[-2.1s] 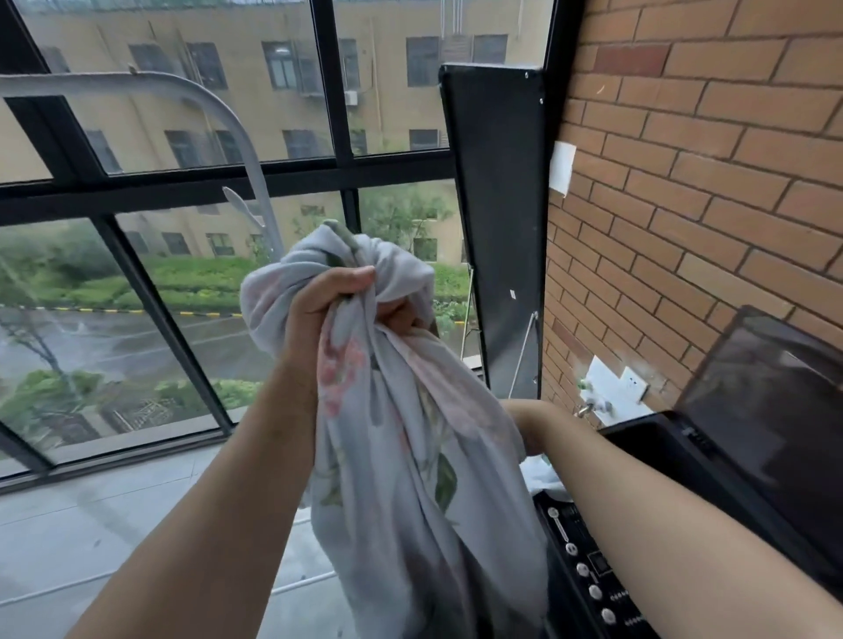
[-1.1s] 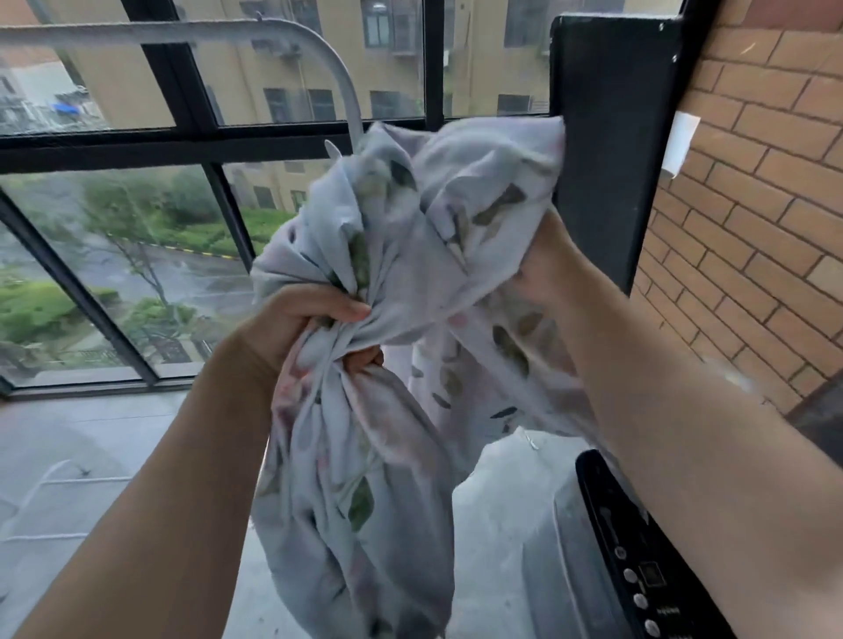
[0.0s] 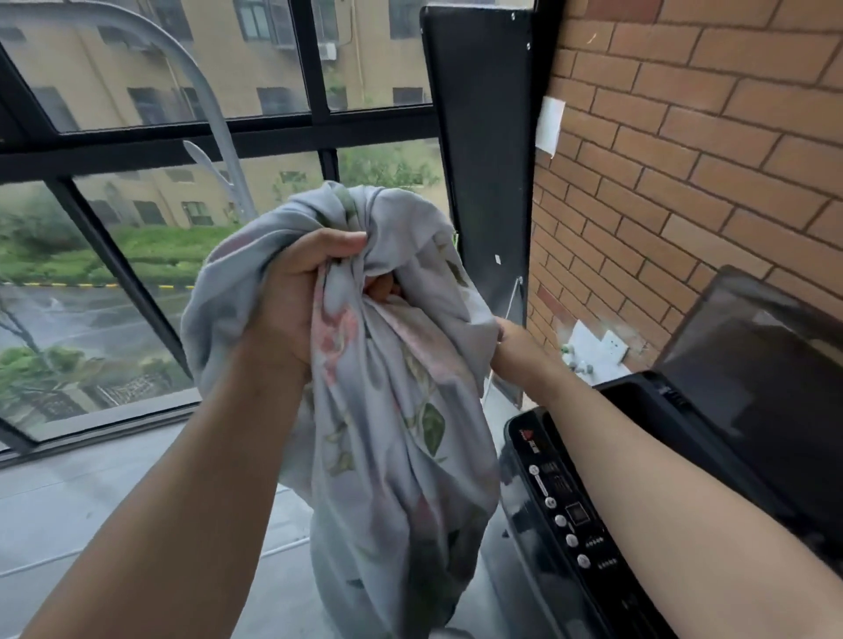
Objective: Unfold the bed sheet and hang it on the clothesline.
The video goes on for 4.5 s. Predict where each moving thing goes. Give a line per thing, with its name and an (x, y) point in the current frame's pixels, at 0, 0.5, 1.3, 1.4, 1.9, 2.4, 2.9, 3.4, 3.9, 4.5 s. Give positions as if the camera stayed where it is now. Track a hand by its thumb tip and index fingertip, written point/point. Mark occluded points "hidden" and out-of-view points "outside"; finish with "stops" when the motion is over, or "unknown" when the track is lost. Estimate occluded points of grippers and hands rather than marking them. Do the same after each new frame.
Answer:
floral bed sheet: (369, 395) (546, 413) (598, 416) (595, 420) (551, 425) (493, 419) (435, 407) (369, 462) (314, 473) (289, 446)
dark washing machine lid: (761, 389) outside outside outside (705, 470) (662, 478) (709, 402) (709, 402) hidden hidden
left hand: (381, 244)/(397, 235) (615, 295)/(628, 300) (646, 308)/(642, 309) (636, 311)/(639, 314) (575, 310)/(574, 314) (500, 306)/(493, 306) (444, 299)/(461, 309) (382, 403)/(354, 406) (239, 352)/(239, 327) (81, 176)/(103, 136)
right hand: (477, 345)/(462, 337) (704, 360)/(743, 339) (836, 389)/outside (822, 393)/outside (637, 485)/(655, 467) (615, 518)/(612, 516) (489, 393)/(492, 377) (431, 386)/(442, 364) (285, 325)/(286, 343) (260, 412)/(208, 376)

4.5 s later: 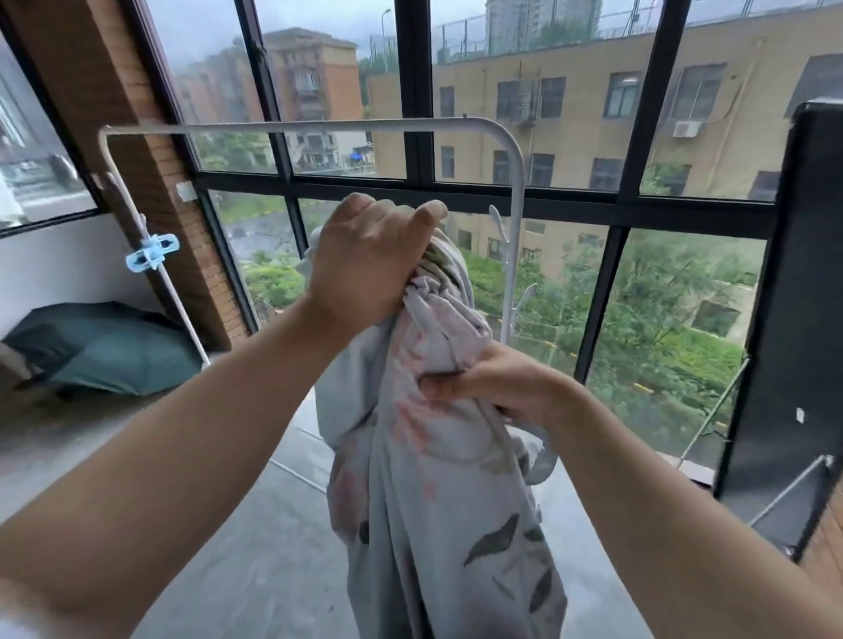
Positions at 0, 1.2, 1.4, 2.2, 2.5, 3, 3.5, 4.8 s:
floral bed sheet: (428, 435) (543, 242) (522, 219) (412, 160) (391, 232) (393, 244) (408, 238) (401, 191)
left hand: (409, 226)/(429, 207) (530, 235)/(556, 243) (499, 212)/(528, 207) (375, 116)/(349, 102) (379, 166)/(348, 165) (376, 182)/(353, 171) (393, 156)/(357, 169) (369, 100)/(363, 99)
right hand: (423, 400)/(410, 361) (591, 99)/(608, 81) (580, 93)/(601, 68) (428, 51)/(423, 39) (383, 159)/(382, 146) (393, 195)/(391, 163) (412, 179)/(431, 185) (416, 11)/(407, 25)

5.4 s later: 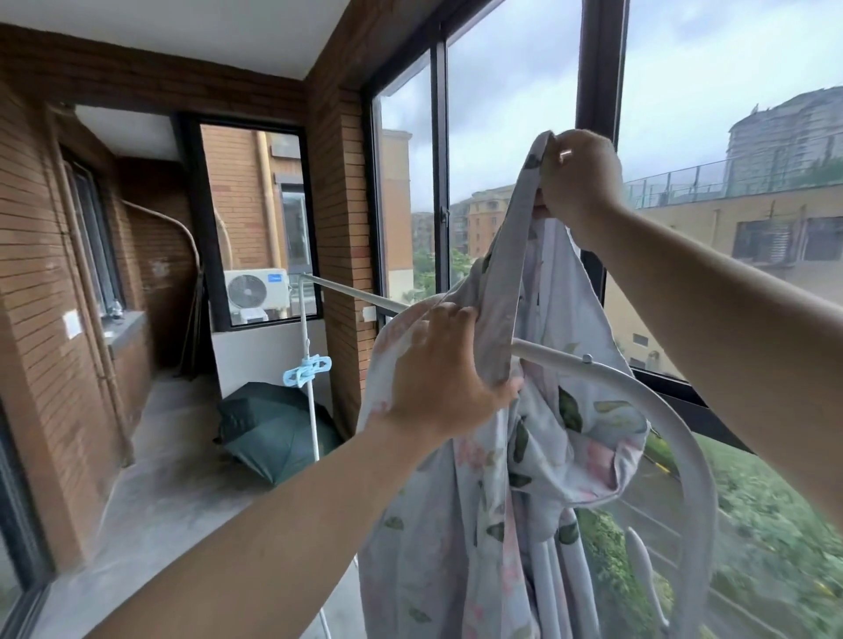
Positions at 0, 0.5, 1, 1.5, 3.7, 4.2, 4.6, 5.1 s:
floral bed sheet: (494, 435) (454, 429) (436, 412) (415, 394) (311, 317) (300, 324) (290, 330) (279, 338)
left hand: (518, 374)/(473, 319) (361, 317)/(386, 307) (345, 263)/(339, 298) (316, 286)/(328, 303) (297, 269)/(302, 275) (286, 270)/(291, 275) (292, 275)/(292, 274) (301, 306)/(306, 302)
right hand: (547, 139)/(533, 167) (530, 224)/(541, 242) (497, 237)/(496, 230) (427, 247)/(432, 247) unknown

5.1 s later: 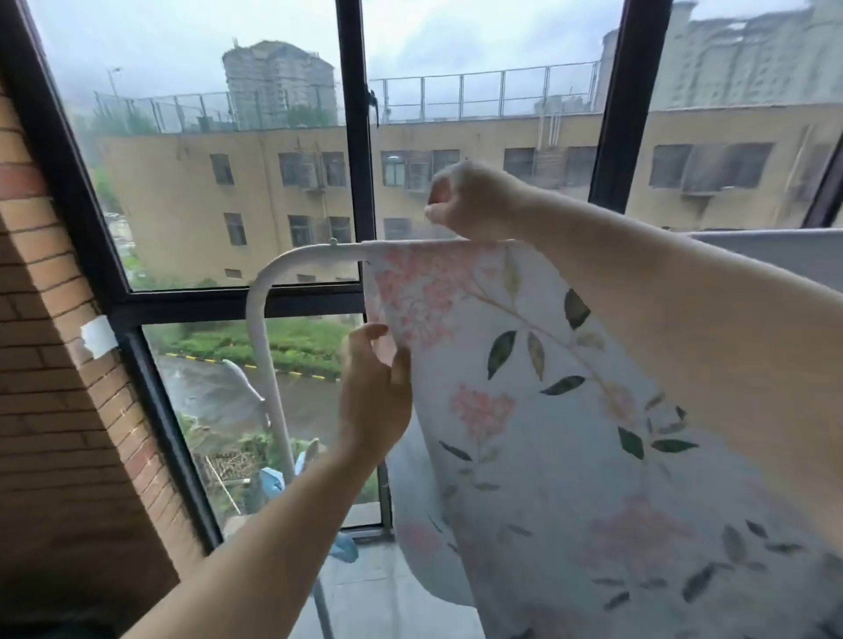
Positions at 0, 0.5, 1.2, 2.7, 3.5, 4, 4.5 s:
floral bed sheet: (593, 441) (616, 422) (607, 410) (525, 382) (525, 382) outside outside
left hand: (404, 344)/(385, 327) (384, 355)/(383, 368) (402, 453)/(398, 451) (725, 463)/(742, 448) outside outside outside
right hand: (429, 214)/(430, 221) (421, 468)/(454, 475) (454, 433)/(467, 448) (802, 459)/(794, 477) outside outside outside

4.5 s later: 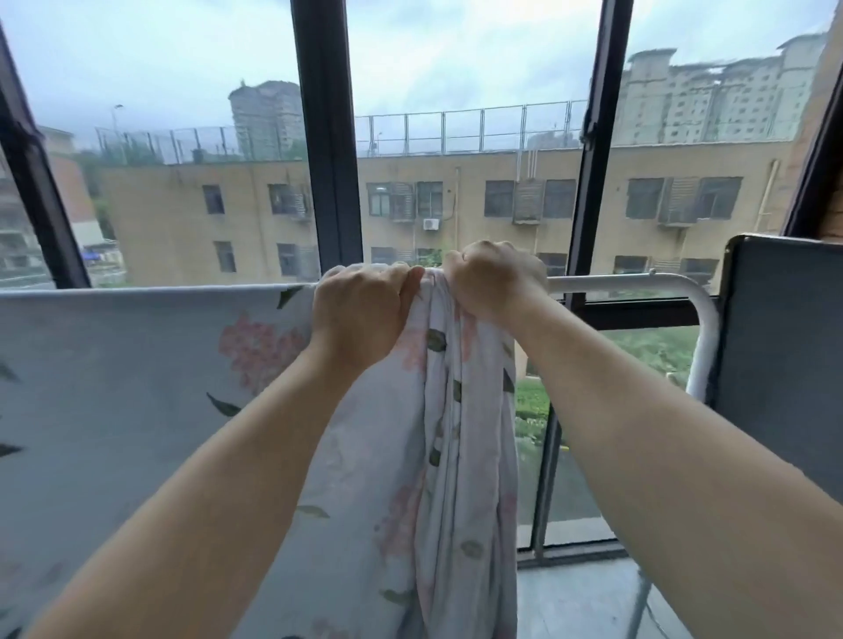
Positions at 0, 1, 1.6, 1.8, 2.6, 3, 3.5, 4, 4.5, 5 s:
floral bed sheet: (290, 461) (270, 437) (219, 467) (224, 469) (226, 484) (231, 474) (244, 464) (212, 478) (276, 470) (306, 474)
left hand: (413, 265)/(392, 293) (373, 268)/(360, 286) (115, 263)/(115, 286) (11, 285)/(14, 291) (144, 266)/(141, 308) (114, 256)/(105, 305) (112, 262)/(118, 294) (93, 266)/(83, 314) (109, 259)/(74, 317) (92, 260)/(83, 305)
right hand: (470, 249)/(469, 279) (489, 249)/(474, 262) (498, 253)/(491, 256) (493, 254)/(489, 260) (502, 254)/(490, 267) (443, 259)/(490, 296) (491, 250)/(498, 221) (212, 275)/(248, 298) (395, 259)/(415, 292) (480, 258)/(496, 287)

